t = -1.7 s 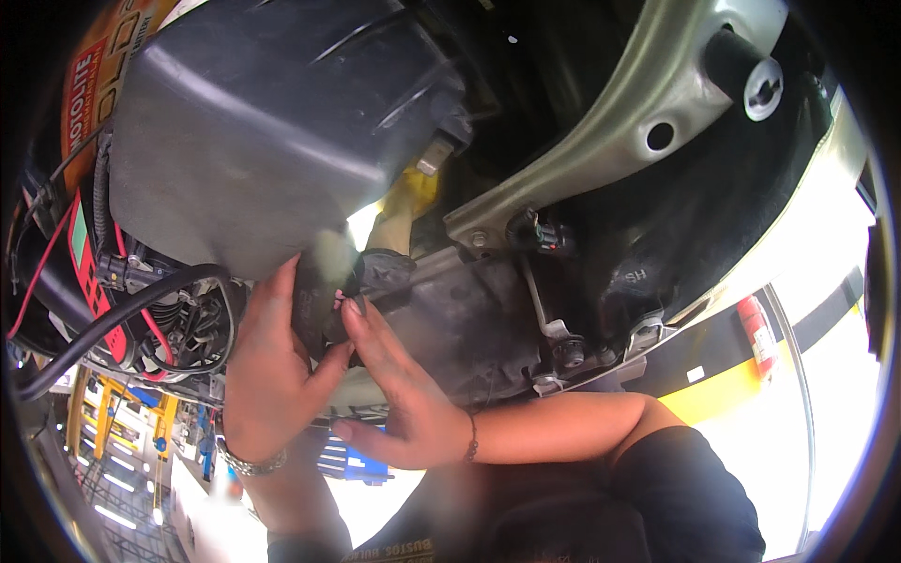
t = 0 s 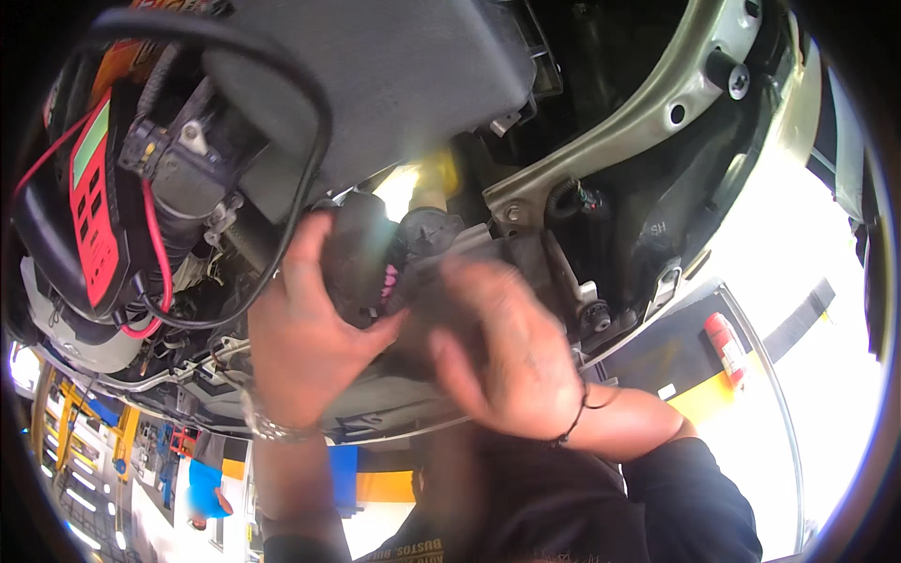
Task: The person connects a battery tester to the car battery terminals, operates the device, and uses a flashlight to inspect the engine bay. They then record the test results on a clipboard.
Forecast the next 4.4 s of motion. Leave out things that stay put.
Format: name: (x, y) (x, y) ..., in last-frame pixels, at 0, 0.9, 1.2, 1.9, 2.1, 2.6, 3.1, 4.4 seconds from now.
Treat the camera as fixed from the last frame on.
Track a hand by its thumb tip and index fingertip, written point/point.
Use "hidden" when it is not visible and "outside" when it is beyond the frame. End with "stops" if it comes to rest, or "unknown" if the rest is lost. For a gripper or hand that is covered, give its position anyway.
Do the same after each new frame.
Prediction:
black headlamp flashlight with strap: (360, 260) (358, 344) (361, 382) (391, 363) (399, 362) (422, 370) (405, 378) (341, 269)
round black reservoir cap: (427, 234) (411, 246) (406, 250) hidden hidden hidden hidden (432, 232)
left hand: (388, 312)/(326, 214) (410, 378)/(295, 332) (408, 413)/(333, 357) (467, 424)/(410, 338) (473, 433)/(416, 338) (500, 464)/(461, 342) (485, 461)/(389, 358) (365, 331)/(296, 246)
right hand: (442, 337)/(456, 244) (437, 292)/(397, 249) (437, 338)/(410, 295) (438, 345)/(424, 307) (436, 357)/(424, 312) (427, 366)/(428, 334) (428, 355)/(421, 312) (439, 319)/(422, 232)

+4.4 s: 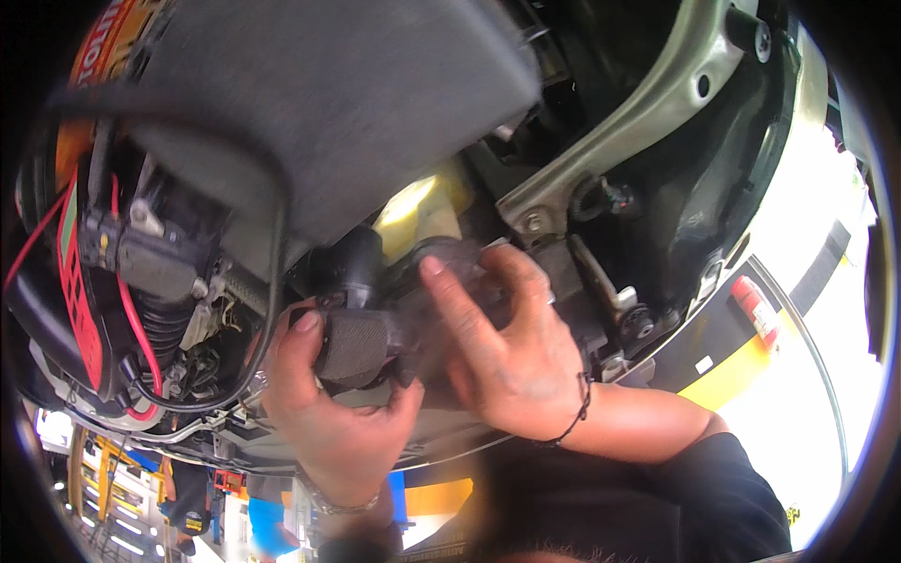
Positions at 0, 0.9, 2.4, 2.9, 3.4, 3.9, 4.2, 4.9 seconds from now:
black headlamp flashlight with strap: (352, 317) (390, 324) (381, 349) (469, 390) (631, 379) (590, 234) (527, 213) (523, 172)
round black reservoir cap: (441, 263) (426, 270) (433, 246) (443, 269) stops
left hand: (389, 372)/(298, 306) (417, 370)/(345, 292) (436, 378)/(318, 351) (539, 414)/(412, 356) (582, 399)/(550, 324) (498, 260)/(455, 216) (490, 261)/(435, 231) (459, 297)/(443, 301)
right hand: (464, 348)/(430, 266) (466, 354)/(441, 278) (448, 239)/(423, 209) (486, 458)/(511, 285) (660, 469)/(640, 256) (641, 284)/(591, 168) (566, 264)/(539, 162) (540, 206)/(529, 102)

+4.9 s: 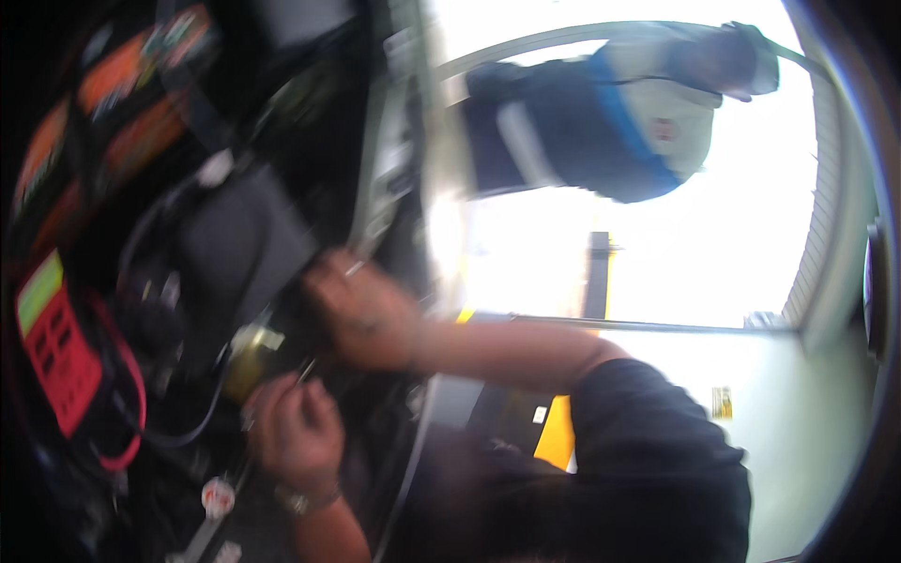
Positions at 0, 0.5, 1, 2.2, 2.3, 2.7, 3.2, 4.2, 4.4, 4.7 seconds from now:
black headlamp flashlight with strap: (313, 312) (266, 325) (263, 318) (304, 311) (318, 314) (309, 314) (326, 323) (332, 355) (331, 357) (323, 449)
left hand: (309, 381)/(301, 389) (270, 348)/(238, 338) (252, 321)/(243, 310) (293, 312)/(290, 300) (301, 312)/(286, 304) (363, 337)/(330, 319) (412, 362)/(397, 359) (369, 436)/(295, 417) (370, 422)/(290, 395) (375, 491)/(275, 459)
right hand: (327, 331)/(306, 273) (296, 336)/(276, 300) (290, 349)/(273, 287) (342, 321)/(310, 277) (343, 324)/(312, 275) (343, 308)/(323, 270) (332, 331)/(311, 275) (352, 372)/(334, 332) (359, 369)/(338, 339) (364, 461)/(340, 425)

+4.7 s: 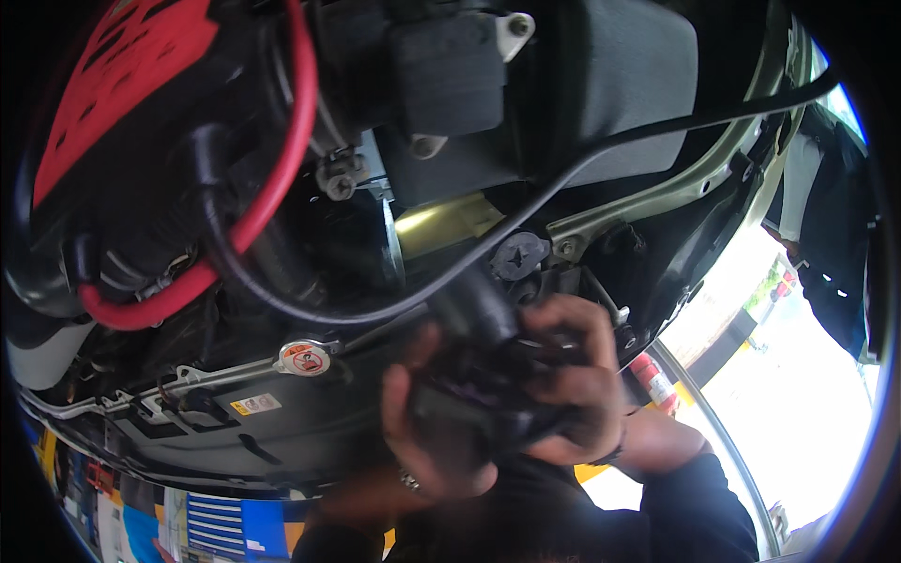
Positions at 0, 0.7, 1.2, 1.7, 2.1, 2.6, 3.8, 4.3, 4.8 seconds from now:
black headlamp flashlight with strap: (481, 373) (435, 304) (458, 322) (463, 334) (441, 316) (446, 313) (236, 470) (159, 457) (143, 458)
left hand: (494, 455)/(407, 340) (414, 370)/(396, 301) (430, 364)/(393, 298) (488, 390)/(401, 307) (438, 389)/(361, 314) (418, 372)/(340, 305) (300, 488)/(202, 505) (205, 490)/(113, 466) (185, 481)/(123, 484)
right hand: (511, 415)/(537, 370) (458, 363)/(473, 290) (470, 368)/(500, 325) (473, 431)/(488, 351) (441, 390)/(465, 312) (451, 373)/(483, 293) (405, 446)/(378, 421) (413, 425)/(404, 389) (425, 421)/(421, 385)

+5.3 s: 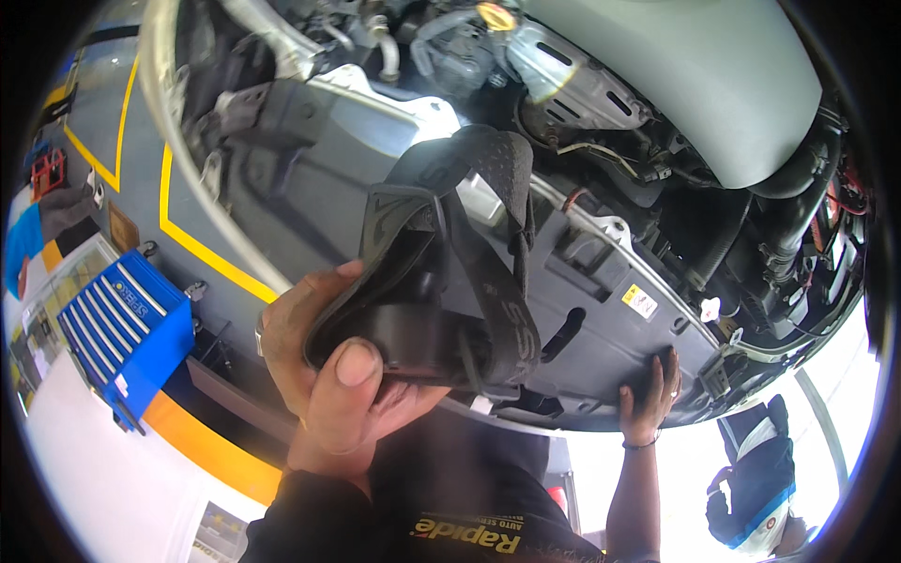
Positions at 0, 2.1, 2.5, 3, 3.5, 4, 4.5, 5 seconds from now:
black headlamp flashlight with strap: (429, 274) (300, 46) (292, 42) (303, 58) (295, 63) (228, 83) (270, 203) (361, 301)
left hand: (453, 342)/(365, 319) (291, 57)/(285, 23) (278, 59)/(274, 21) (301, 73)/(280, 48) (286, 91)/(272, 36) (191, 152)/(185, 118) (247, 221)/(256, 107) (346, 355)/(333, 259)
right hand: (625, 383)/(659, 355) (376, 30)/(307, 34) (360, 22)/(298, 39) (374, 37)/(311, 41) (364, 46)/(314, 56) (309, 24)/(247, 71) (329, 145)/(282, 155) (801, 294)/(800, 295)

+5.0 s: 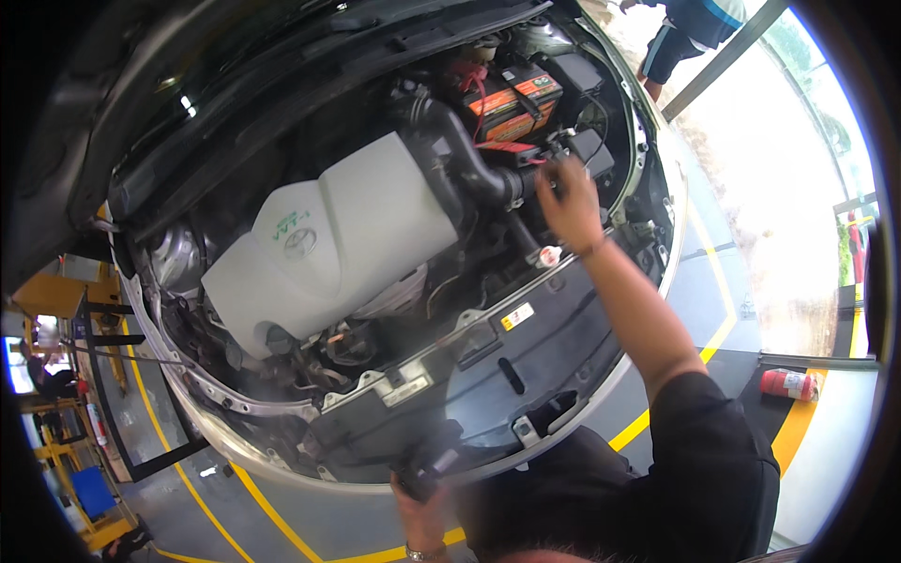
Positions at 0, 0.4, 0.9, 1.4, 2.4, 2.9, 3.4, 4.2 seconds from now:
black headlamp flashlight with strap: (425, 464) (485, 434) (492, 436) (494, 429) (509, 321) (531, 311) (536, 308) (531, 315)
red battery tester: (507, 146) (498, 144) (550, 111) (568, 94) (500, 282) (502, 286) (505, 287) (478, 300)
black battery tester clamp: hidden (531, 49) (531, 49) (531, 49) (531, 49) (529, 58) (518, 47) (530, 255)
left hand: (442, 488)/(400, 463) (508, 463)/(453, 441) (520, 459)/(460, 444) (523, 455)/(464, 438) (522, 314)/(507, 275) (494, 286)/(507, 277) (500, 291)/(508, 277) (458, 328)/(458, 269)
right hand: (535, 180)/(541, 175) (487, 158)/(500, 143) (556, 155)/(580, 102) (573, 144)/(592, 99) (549, 301)/(524, 243) (523, 66)/(538, 64) (517, 45)/(522, 44) (568, 286)/(553, 272)

